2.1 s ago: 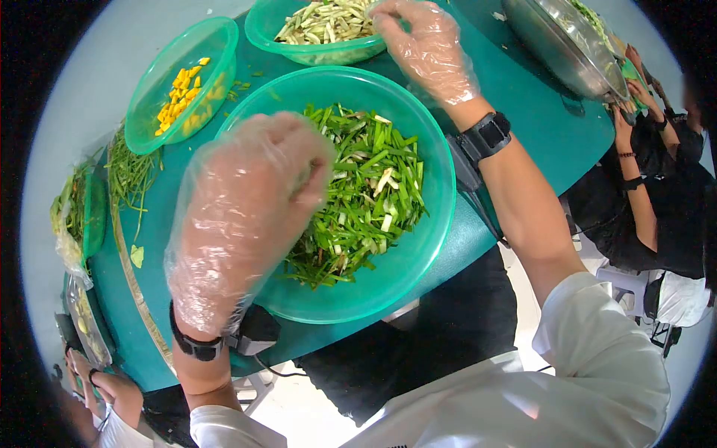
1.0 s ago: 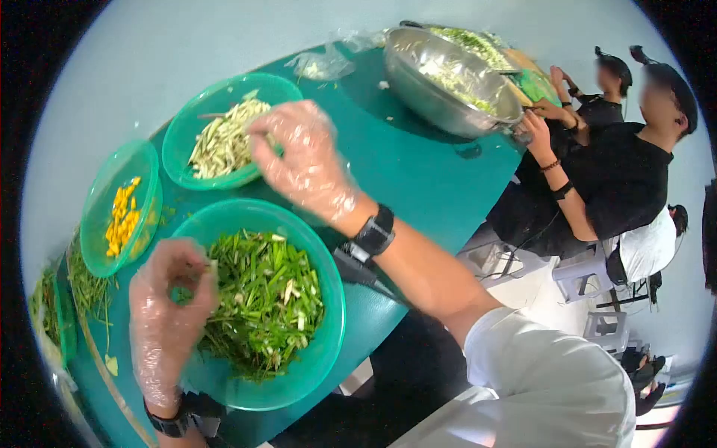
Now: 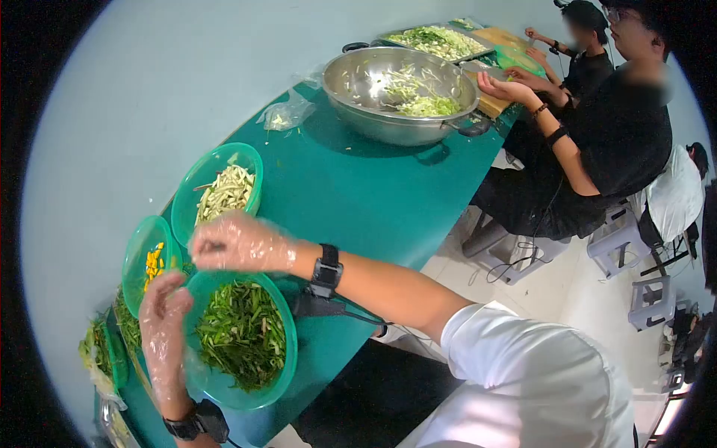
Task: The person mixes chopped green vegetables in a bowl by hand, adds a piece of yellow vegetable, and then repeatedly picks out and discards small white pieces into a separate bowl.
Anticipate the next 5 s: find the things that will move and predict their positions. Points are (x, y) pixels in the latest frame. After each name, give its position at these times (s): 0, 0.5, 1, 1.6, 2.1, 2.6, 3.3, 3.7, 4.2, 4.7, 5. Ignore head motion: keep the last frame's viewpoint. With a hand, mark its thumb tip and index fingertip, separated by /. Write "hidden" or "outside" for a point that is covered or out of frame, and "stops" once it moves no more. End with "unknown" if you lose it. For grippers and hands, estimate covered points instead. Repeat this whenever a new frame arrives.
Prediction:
small white vegetable piece: hidden hidden hidden hidden (236, 319) hidden hidden hidden (202, 270) (196, 263) hidden
left hand: (181, 291)/(177, 281) (227, 352)/(220, 337) (222, 357)/(214, 350) (252, 345)/(246, 336) (238, 328)/(233, 320) (248, 356)/(243, 348) (269, 350)/(272, 338) (265, 331)/(267, 321) (203, 282)/(197, 280) (192, 282)/(188, 272) (184, 318)/(175, 305)
right hand: (201, 268)/(201, 255) (251, 175)/(254, 174) (247, 180)/(249, 175) (243, 178)/(236, 164) (248, 177)/(239, 173) (245, 174)/(238, 170) (243, 177)/(237, 175) (239, 191)/(234, 186) (202, 253)/(191, 245) (207, 262)/(198, 251) (226, 204)/(218, 192)

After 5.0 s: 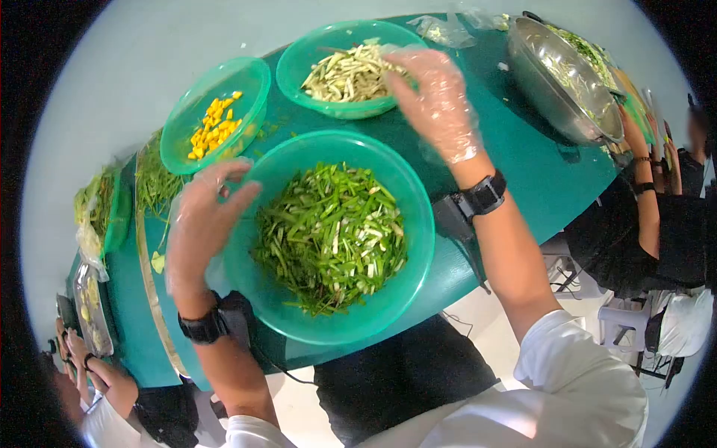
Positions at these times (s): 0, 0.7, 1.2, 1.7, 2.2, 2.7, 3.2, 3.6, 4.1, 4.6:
left hand: (251, 188)/(245, 167) (235, 167)/(231, 154) (318, 223)/(322, 193) (315, 222)/(323, 202) (314, 223)/(316, 204) (294, 197)/(290, 184) (285, 187)/(280, 182) (280, 183)/(276, 173) (283, 180)/(278, 171) (268, 170)/(266, 162)
right hand: (391, 74)/(386, 57) (357, 98)/(368, 98) (356, 106)/(373, 109) (355, 108)/(379, 115) (355, 111)/(369, 112) (303, 131)/(312, 131) (310, 179)/(304, 166) (306, 158)/(307, 151) (306, 164)/(303, 147) (303, 158)/(308, 145)

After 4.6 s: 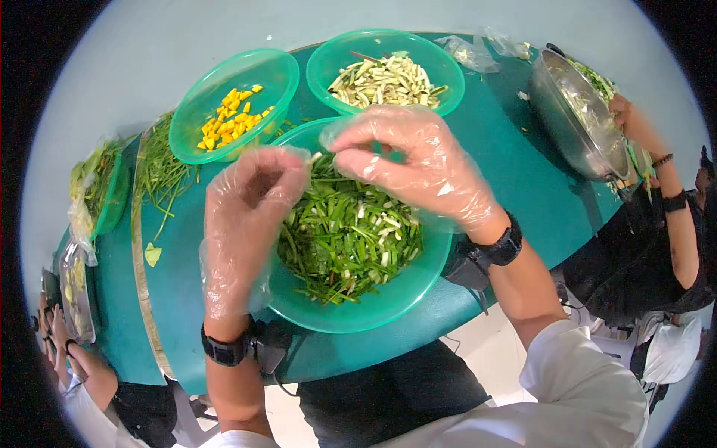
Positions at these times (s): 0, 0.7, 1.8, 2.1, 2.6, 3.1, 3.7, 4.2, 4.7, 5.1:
chopped green vegetables: (347, 230) (347, 230) (347, 230) (347, 230) (369, 227) (357, 227) (351, 227) (365, 228) (342, 226) (337, 215)
left hand: (299, 173)/(297, 163) (321, 209)/(321, 183) (328, 201)/(335, 180) (334, 221)/(352, 163) (352, 268)/(382, 209) (332, 232)/(350, 195) (313, 219)/(340, 155) (329, 280)/(373, 183) (319, 234)/(346, 188) (319, 189)/(336, 137)
right hand: (343, 166)/(348, 152) (422, 85)/(419, 75) (384, 108)/(386, 103) (381, 113)/(384, 106) (373, 116)/(375, 111) stops

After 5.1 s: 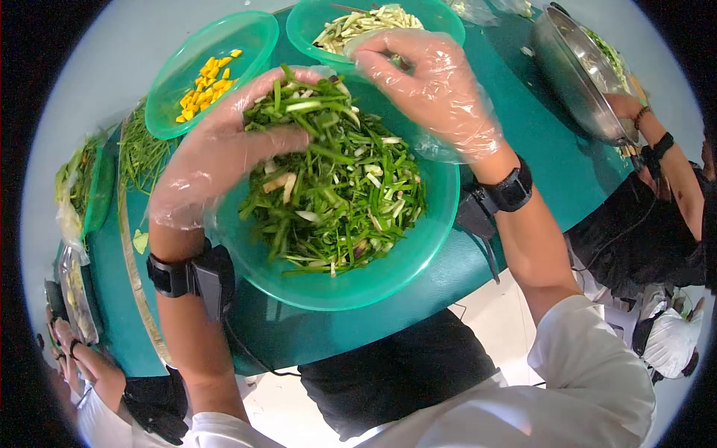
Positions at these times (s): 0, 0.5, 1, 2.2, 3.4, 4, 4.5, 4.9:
chopped green vegetables: (323, 174) (323, 178) (328, 188) (351, 198) (358, 196) (325, 172) (327, 183) (361, 195)
left hand: (300, 145)/(318, 86) (276, 80)/(320, 80) (263, 55)/(309, 95) (340, 215)/(358, 131) (336, 244)/(362, 138) (307, 165)/(324, 67) (302, 159)/(314, 67) (346, 248)/(385, 146)

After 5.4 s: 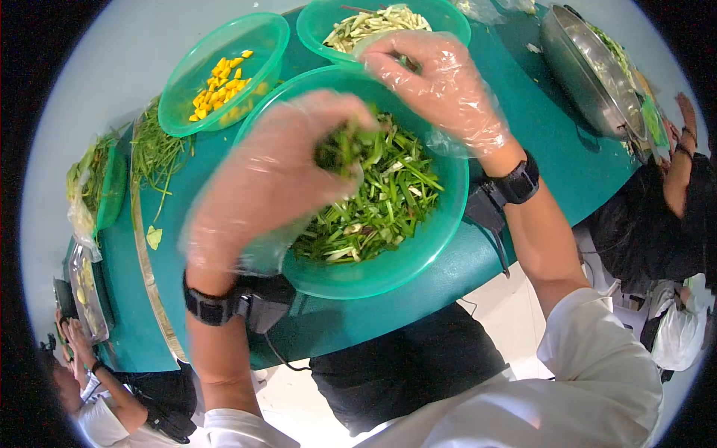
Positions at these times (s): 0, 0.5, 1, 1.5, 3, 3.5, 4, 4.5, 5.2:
chopped green vegetables: (361, 185) (330, 161) (361, 183) (379, 178) (327, 151) (321, 154) (336, 165) (335, 171) (371, 177)
left hand: (346, 182)/(364, 127) (316, 119)/(312, 41) (359, 209)/(360, 101) (370, 228)/(403, 157) (273, 115)/(306, 92) (261, 87)/(307, 78) (205, 50)/(313, 69) (248, 74)/(280, 78) (358, 225)/(381, 130)

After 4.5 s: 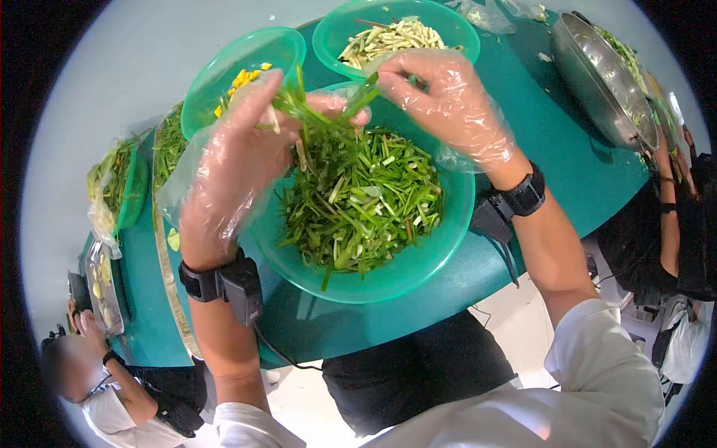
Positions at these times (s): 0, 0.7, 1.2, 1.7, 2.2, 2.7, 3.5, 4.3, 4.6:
chopped green vegetables: (350, 185) (384, 190) (393, 198) (351, 171) (336, 173) (344, 175) (387, 190) (381, 198) (369, 184)
left hand: (267, 95)/(297, 96) (372, 235)/(393, 145) (366, 216)/(388, 165) (336, 166)/(324, 86) (319, 110)/(332, 94) (303, 156)/(327, 130) (383, 246)/(357, 153) (363, 225)/(375, 166) (370, 189)/(368, 123)

